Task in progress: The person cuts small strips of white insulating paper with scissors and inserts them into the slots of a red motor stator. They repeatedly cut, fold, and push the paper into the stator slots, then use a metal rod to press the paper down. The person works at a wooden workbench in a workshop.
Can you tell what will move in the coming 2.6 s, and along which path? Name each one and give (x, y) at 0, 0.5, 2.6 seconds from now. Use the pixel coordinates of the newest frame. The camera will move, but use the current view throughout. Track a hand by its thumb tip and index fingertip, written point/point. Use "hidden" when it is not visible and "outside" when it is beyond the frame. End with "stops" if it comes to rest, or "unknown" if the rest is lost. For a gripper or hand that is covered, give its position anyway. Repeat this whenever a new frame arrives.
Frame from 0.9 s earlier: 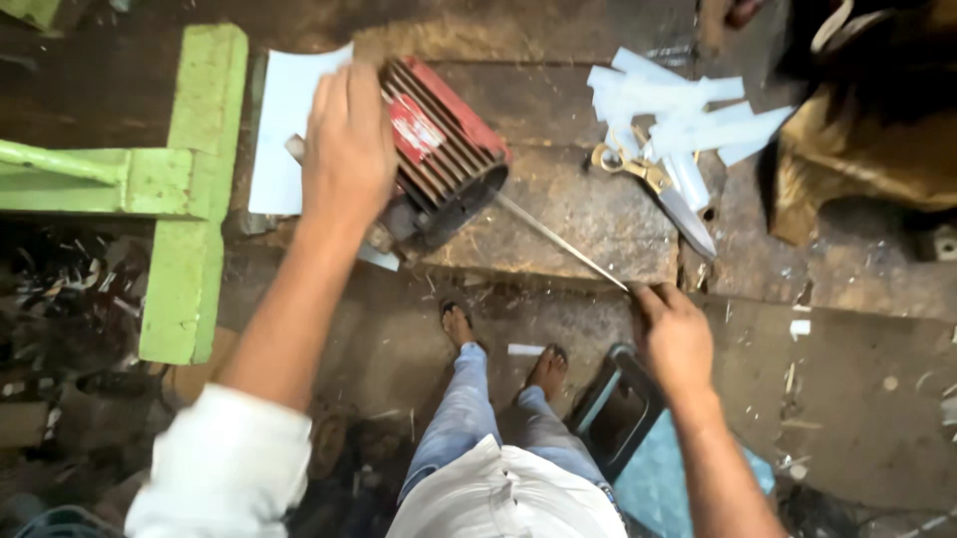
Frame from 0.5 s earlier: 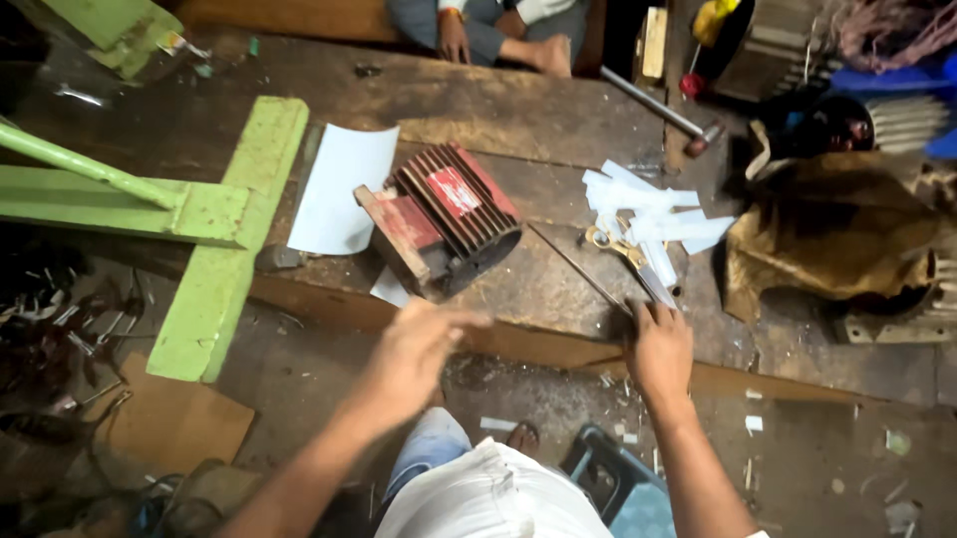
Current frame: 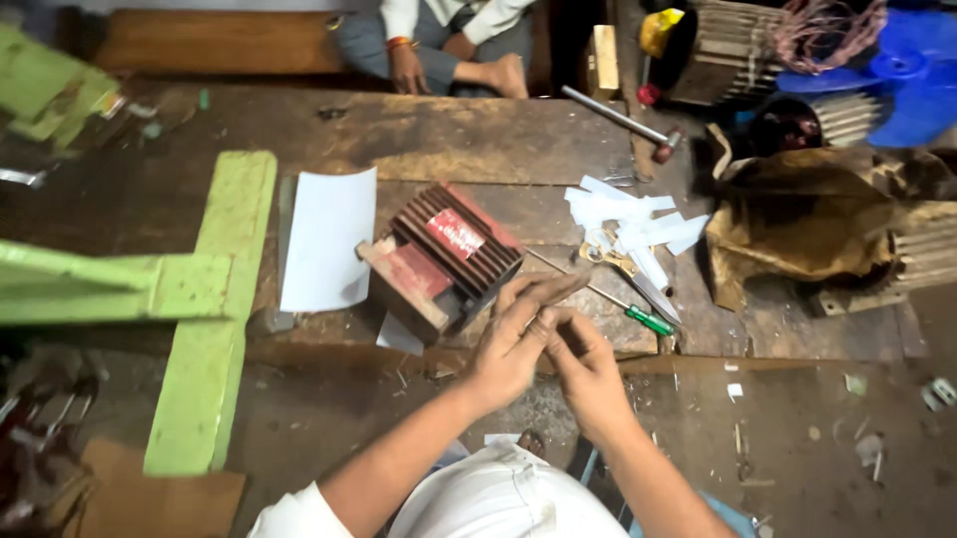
left hand: (556, 313)/(576, 280) (520, 302)/(519, 292) (623, 436)/(646, 434)
right hand: (545, 330)/(538, 322) (535, 321)/(546, 301) (481, 322)/(491, 311)

